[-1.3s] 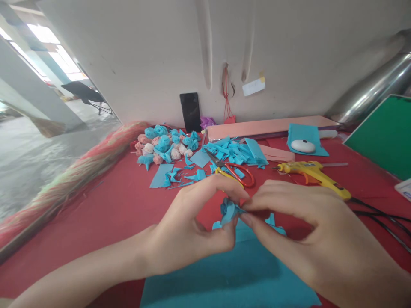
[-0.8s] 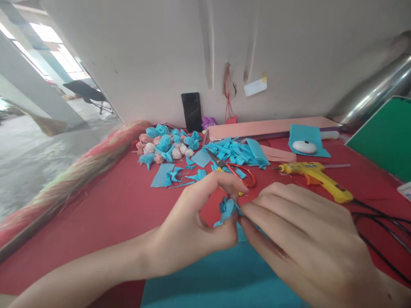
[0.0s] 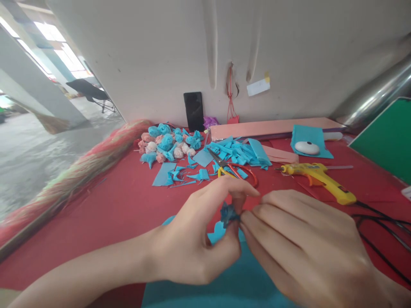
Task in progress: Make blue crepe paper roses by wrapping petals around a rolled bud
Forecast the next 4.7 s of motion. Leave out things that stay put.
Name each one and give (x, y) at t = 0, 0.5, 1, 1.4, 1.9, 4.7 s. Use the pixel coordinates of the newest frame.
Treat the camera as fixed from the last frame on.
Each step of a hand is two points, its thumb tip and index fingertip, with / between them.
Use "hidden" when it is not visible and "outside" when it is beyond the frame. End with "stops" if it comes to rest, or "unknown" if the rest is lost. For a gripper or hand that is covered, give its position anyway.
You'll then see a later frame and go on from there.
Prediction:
blue crepe paper rose: (228, 214) (229, 210) (231, 212) (228, 217) (230, 218) (248, 203)
left hand: (228, 226)/(262, 200) (229, 222)/(256, 197) (225, 224)/(257, 187) (226, 229)/(264, 205) (223, 195)/(255, 210) (248, 206)/(233, 212)
right hand: (252, 221)/(245, 233) (252, 213)/(249, 229) (262, 222)/(244, 225) (263, 231)/(241, 234) (264, 218)/(242, 228) (247, 221)/(242, 225)

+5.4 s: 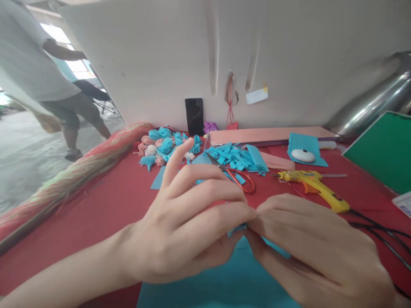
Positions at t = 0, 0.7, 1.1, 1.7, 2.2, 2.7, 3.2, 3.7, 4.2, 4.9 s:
blue crepe paper rose: (238, 228) (241, 218) (242, 218) (226, 217) (222, 220) (221, 222) hidden hidden hidden (259, 184)
left hand: (225, 207)/(248, 217) (224, 206)/(232, 225) (230, 207)/(232, 219) (229, 209)/(236, 213) (223, 214)/(226, 227) (227, 212)/(230, 229) (229, 214)/(232, 229) (227, 219)/(238, 220) (223, 207)/(235, 209) (231, 200)/(231, 201)
right hand: (250, 229)/(235, 239) (255, 217)/(243, 227) (255, 215)/(246, 228) (248, 222)/(241, 223) (246, 223)/(242, 231) (249, 223)/(244, 239) (248, 226)/(247, 246) (252, 219)/(247, 237) (246, 212)/(240, 228) (250, 199)/(251, 218)

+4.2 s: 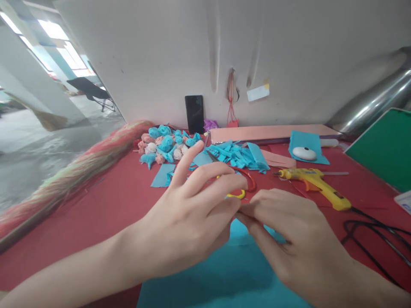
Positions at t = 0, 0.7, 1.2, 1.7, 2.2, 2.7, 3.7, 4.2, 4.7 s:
blue crepe paper rose: hidden (260, 182) (261, 200) (263, 205) (258, 206) (249, 190) (243, 204) (249, 202) (249, 208)
left hand: (224, 205)/(235, 207) (232, 197)/(232, 199) (252, 212)/(248, 224) (253, 220)/(247, 231) (260, 219)/(247, 231) (253, 209)/(228, 224) (219, 202)/(235, 216) unknown
right hand: (247, 209)/(240, 226) (252, 197)/(252, 216) (244, 206)/(240, 221) (249, 208)/(257, 240) (250, 212)/(237, 220) (248, 203)/(253, 230) (236, 220)/(242, 252) (241, 219)/(246, 249) (244, 227)/(254, 262)

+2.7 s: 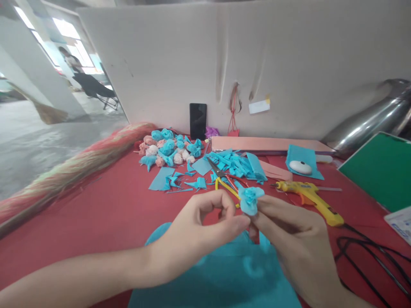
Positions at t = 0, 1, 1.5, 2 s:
blue crepe paper rose: (249, 199) (243, 213) (249, 212) (250, 218)
left hand: (252, 218)/(227, 232) (220, 210)/(235, 224) unknown
right hand: (247, 213)/(251, 240) (235, 229)/(239, 261) (241, 227)/(244, 258) (245, 236)/(253, 271)

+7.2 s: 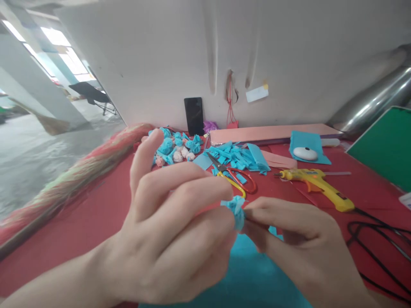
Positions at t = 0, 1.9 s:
blue crepe paper rose: (236, 210) (257, 237)
right hand: (238, 217)/(245, 247) (229, 248)/(233, 281)

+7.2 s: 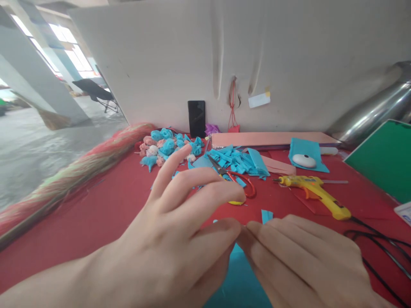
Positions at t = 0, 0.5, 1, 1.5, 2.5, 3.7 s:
blue crepe paper rose: hidden hidden (231, 214) (223, 259) (219, 271) (248, 229)
left hand: (216, 232)/(231, 242) (218, 232)/(228, 245) (206, 198)/(230, 212) (236, 236)/(233, 251) (242, 259)/(229, 280) (252, 231)/(257, 234)
right hand: (250, 229)/(241, 242) (246, 229)/(245, 252) (239, 214)/(243, 244) (228, 255)/(242, 283) (240, 272)/(241, 287) (258, 237)/(242, 276)

